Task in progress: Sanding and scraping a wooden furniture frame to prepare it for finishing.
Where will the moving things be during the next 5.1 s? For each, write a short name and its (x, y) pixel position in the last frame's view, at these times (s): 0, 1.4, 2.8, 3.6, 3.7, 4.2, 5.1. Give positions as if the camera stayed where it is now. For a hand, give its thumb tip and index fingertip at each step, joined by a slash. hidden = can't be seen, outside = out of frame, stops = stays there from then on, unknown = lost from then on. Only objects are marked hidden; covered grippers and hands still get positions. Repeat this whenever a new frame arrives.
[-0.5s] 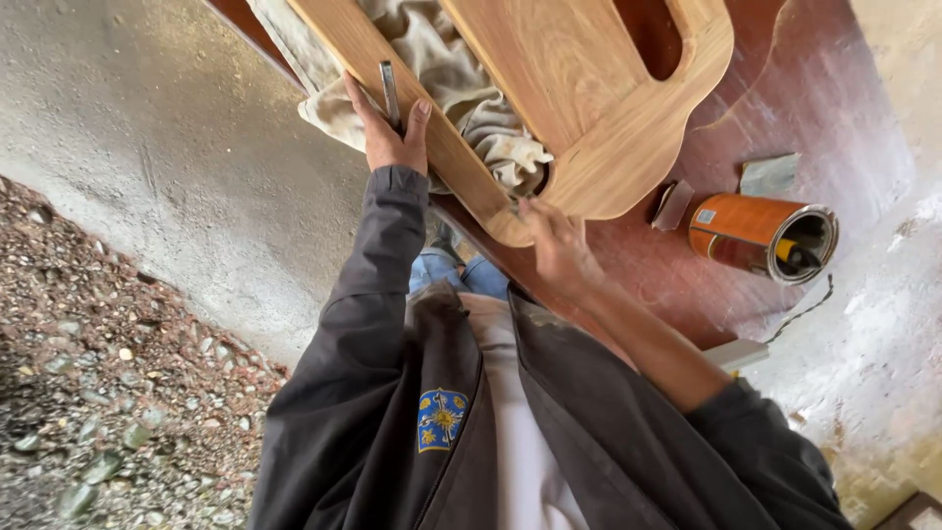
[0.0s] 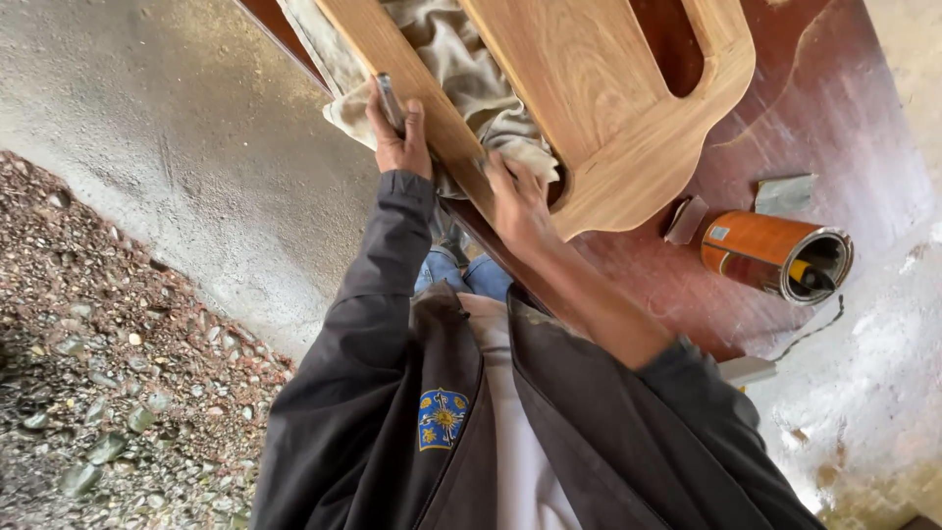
metal scraper blade: (390, 105) (363, 99) (325, 43) (322, 38) (320, 30) (328, 34) (312, 49)
small folded dark sandpaper: (484, 163) (389, 26) outside (550, 85) (588, 142) (583, 134) (549, 67)
left hand: (411, 99)/(376, 81) (383, 99)/(375, 74) (360, 26)/(313, 9) (354, 24)/(311, 11) (352, 25)/(310, 11) (362, 28)/(318, 24) (358, 58)/(324, 21)
right hand: (503, 188)/(492, 161) (397, 52)/(381, 3) outside (535, 111)/(508, 92) (567, 160)/(544, 139) (565, 155)/(544, 140) (526, 105)/(507, 73)

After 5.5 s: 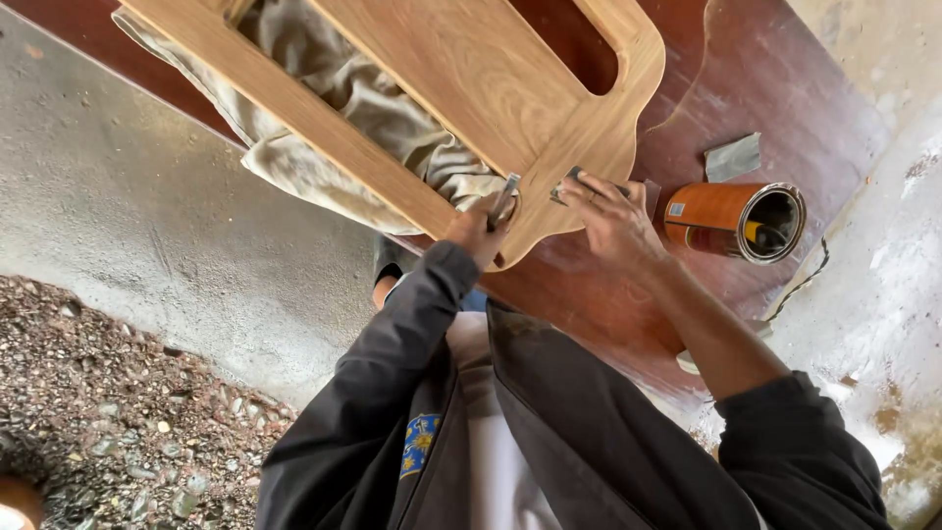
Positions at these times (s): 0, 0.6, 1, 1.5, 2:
metal scraper blade: (502, 202) (461, 172) (457, 166) (464, 176) (382, 166)
small folded dark sandpaper: (568, 185) (541, 196) (550, 194) (543, 185) (520, 161)
left hand: (500, 219)/(494, 196) (459, 195)/(448, 161) (461, 200)/(454, 162) (480, 192)/(480, 220) (414, 180)/(419, 176)
right hand: (575, 212)/(555, 200) (525, 218)/(505, 204) (531, 217)/(513, 201) (521, 210)/(504, 199) (498, 185)/(485, 178)

